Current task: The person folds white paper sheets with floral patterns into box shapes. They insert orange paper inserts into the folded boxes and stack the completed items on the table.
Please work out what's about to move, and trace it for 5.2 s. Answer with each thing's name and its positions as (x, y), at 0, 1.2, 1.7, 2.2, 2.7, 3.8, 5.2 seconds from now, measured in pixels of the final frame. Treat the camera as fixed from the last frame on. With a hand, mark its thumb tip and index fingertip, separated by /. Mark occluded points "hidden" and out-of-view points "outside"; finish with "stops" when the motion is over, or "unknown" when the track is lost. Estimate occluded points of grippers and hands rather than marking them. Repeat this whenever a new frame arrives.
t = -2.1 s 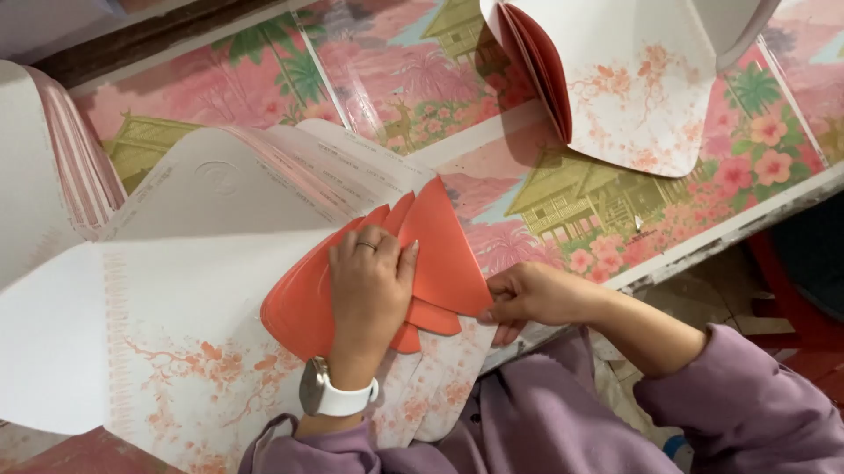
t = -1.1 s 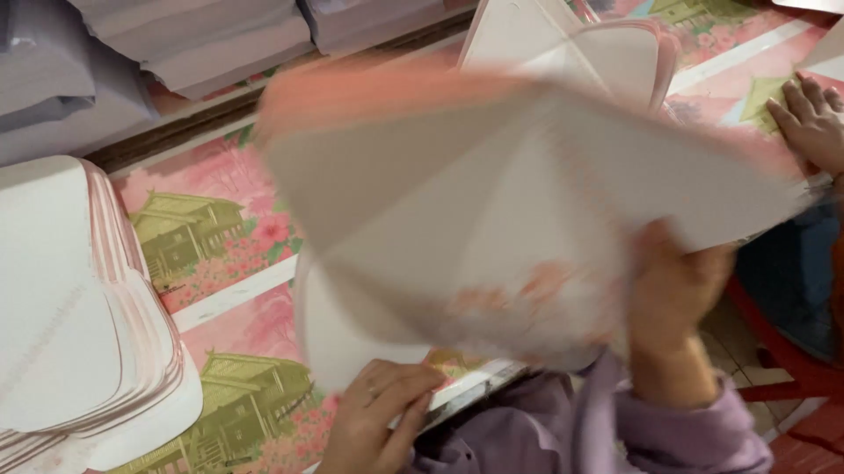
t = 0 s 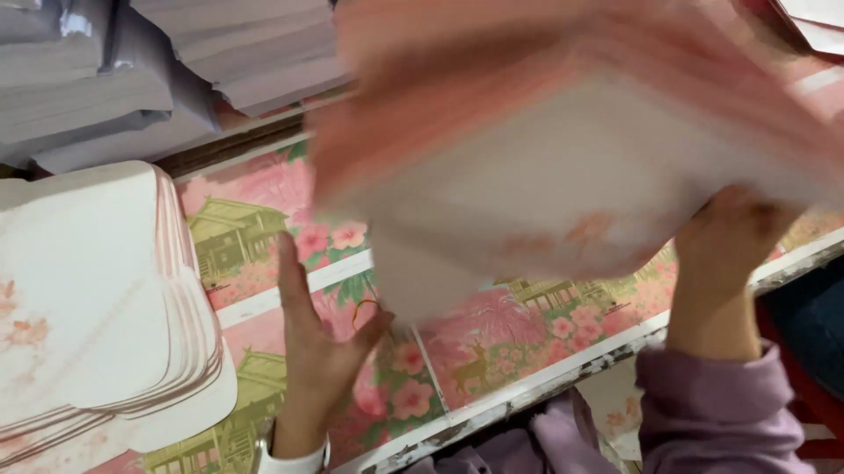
stack of floral envelope blanks with orange backs: (554, 178) (487, 301) (408, 308) (404, 297) (401, 305) (395, 318) (336, 316)
stack of floral envelope blanks with orange backs: (554, 132) (478, 275) hidden hidden hidden hidden (421, 287)
left hand: (388, 310)/(282, 239) (325, 290)/(363, 292) (346, 403)/(342, 409) (503, 335)/(492, 315) (466, 320)/(460, 278) (433, 312)/(438, 276) (417, 290)/(422, 276)
right hand: (802, 190)/(783, 152) (537, 246)/(529, 259) (474, 229)/(507, 236) (520, 262)/(535, 241) (546, 233)/(540, 231) (521, 281)/(486, 303) (547, 192)/(514, 203)

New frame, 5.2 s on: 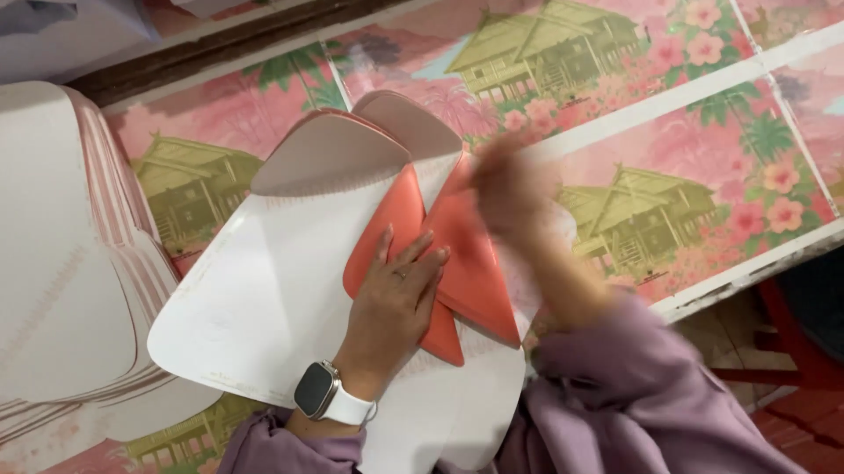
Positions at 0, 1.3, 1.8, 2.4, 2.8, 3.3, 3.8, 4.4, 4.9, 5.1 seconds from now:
stack of floral envelope blanks with orange backs: (330, 283) hidden (716, 80) stops
stack of floral envelope blanks with orange backs: (442, 270) (412, 301) (426, 271) (395, 231) (390, 294) (374, 286) (361, 286) (354, 281) (358, 287) (331, 298)
left hand: (436, 271)/(442, 255) (247, 373)/(213, 344) (269, 437)/(246, 445) (322, 405)/(309, 381) (436, 342)/(429, 308) (447, 296)/(446, 254) (363, 264)/(380, 215) (409, 278)/(408, 262) (466, 296)/(472, 286) (406, 308)/(423, 295)

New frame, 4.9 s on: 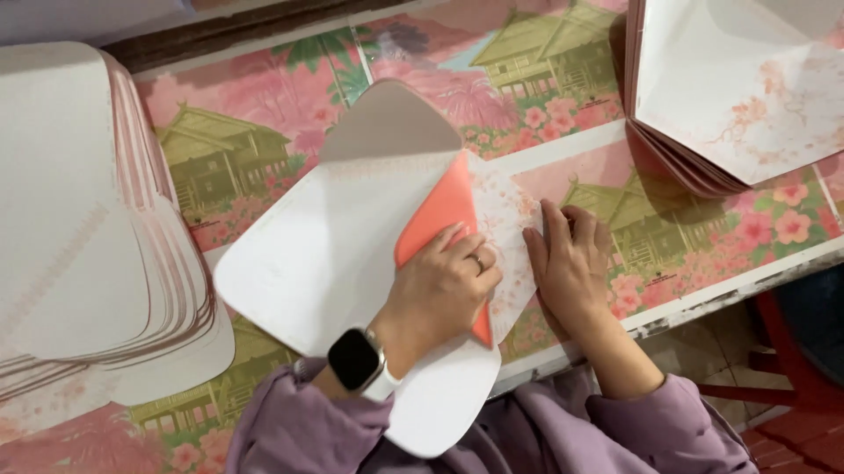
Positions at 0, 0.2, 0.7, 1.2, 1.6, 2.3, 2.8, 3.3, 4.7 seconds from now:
stack of floral envelope blanks with orange backs: (376, 263) (350, 271) (345, 264) (351, 262) (377, 262) (348, 267) (324, 261) (328, 259) (674, 110)
left hand: (483, 279)/(489, 269) (423, 286)/(442, 274) (431, 269)/(441, 231) (438, 265)/(445, 256) (441, 263)/(459, 264) (428, 287)/(425, 276) (421, 264)/(426, 245) (426, 268)/(426, 249) (120, 392)/(101, 377)
right hand: (528, 228)/(550, 198) (526, 228)/(550, 202) (437, 210)/(428, 171) (525, 187)/(467, 242) (555, 214)/(566, 200) (563, 199)/(554, 195) (515, 128)/(452, 128) (512, 219)/(476, 281) (687, 236)/(667, 219)

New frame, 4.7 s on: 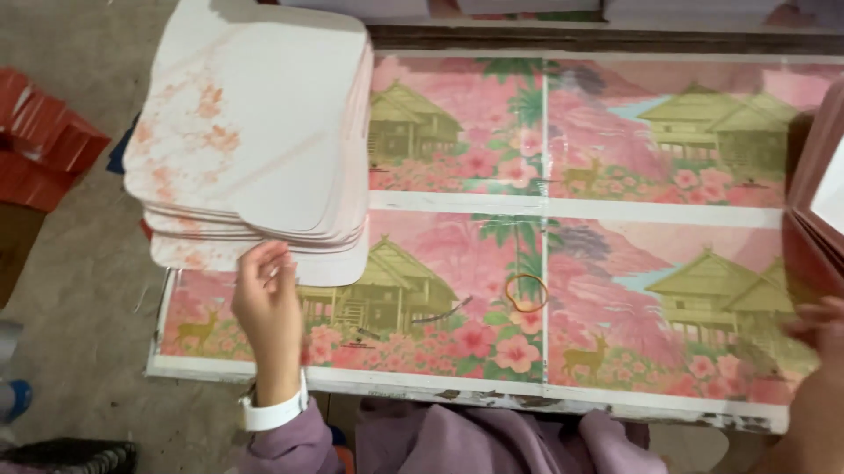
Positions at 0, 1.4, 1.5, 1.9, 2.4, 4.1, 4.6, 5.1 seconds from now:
stack of flat floral envelope blanks: (251, 118) (251, 118) (235, 112) (225, 83) (484, 276) (409, 225) (533, 260) (536, 272)
left hand: (288, 262)/(282, 246) (342, 191)/(316, 160) (334, 206)/(306, 164) (225, 118)/(225, 118) (441, 417)/(452, 416) (328, 258)/(305, 263) (390, 288)/(358, 228) (415, 295)/(391, 262)
right hand: (809, 323)/(791, 301) (680, 315)/(667, 303) (680, 315)/(667, 303) (513, 351)/(498, 326) (649, 197)/(576, 225) (616, 263)/(601, 237) (816, 280)/outside (829, 288)/outside

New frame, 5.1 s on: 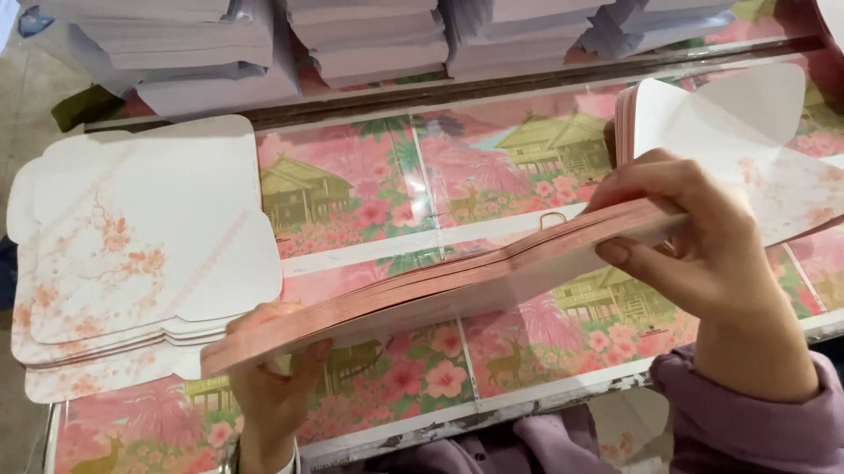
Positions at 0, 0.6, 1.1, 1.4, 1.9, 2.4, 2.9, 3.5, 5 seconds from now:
stack of flat floral envelope blanks: (448, 290) (390, 316) (383, 308) (383, 293) (380, 277) (380, 288) (370, 286) (383, 284) (367, 275)
left hand: (320, 338)/(292, 312) (457, 289)/(453, 242) (483, 306)/(489, 278) (480, 300)/(487, 277) (457, 293)/(461, 273) (436, 262)/(424, 278) (439, 264)/(426, 274) (441, 262)/(430, 267) (448, 287)/(450, 291)
right hand: (606, 249)/(608, 200) (500, 252)/(508, 248) (515, 252)/(513, 236) (527, 237)/(521, 231) (460, 242)/(455, 215) (460, 226)/(451, 234) (466, 266)/(475, 269) (488, 325)/(501, 328) (454, 243)/(449, 217)

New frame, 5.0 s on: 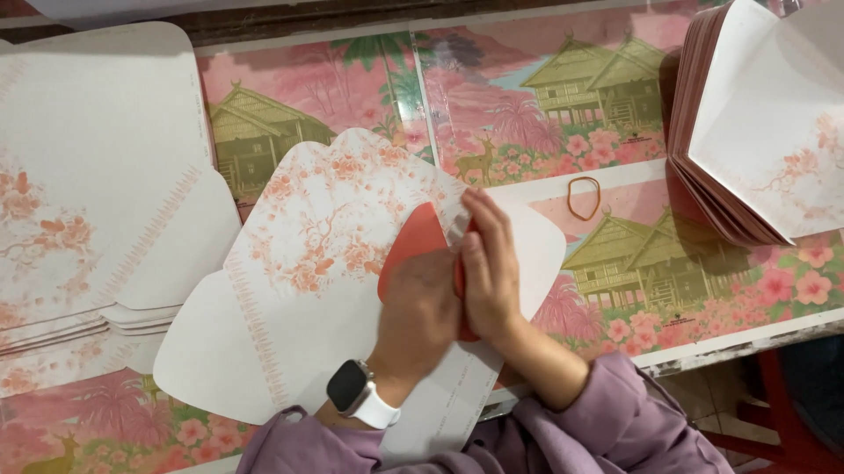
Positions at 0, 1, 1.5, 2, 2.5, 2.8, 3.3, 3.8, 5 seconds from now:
stack of flat floral envelope blanks: (359, 283) (351, 281) (357, 286) (345, 293) (340, 285) (335, 283) (327, 282) (326, 279) (334, 285)
left hand: (458, 282)/(459, 282) (437, 253)/(427, 271) (441, 250)/(427, 269) (491, 312)/(500, 305) (500, 308)/(509, 273) (483, 301)/(480, 292) (444, 247)/(426, 269) (445, 249)/(428, 266) (474, 298)/(482, 299)
right hand: (471, 235)/(466, 197) (481, 242)/(488, 248) (508, 327)/(508, 328) (527, 239)/(543, 205) (583, 202)/(552, 178) (491, 222)/(484, 183) (482, 197)/(470, 197) (484, 247)/(484, 247) (543, 228)/(548, 203)

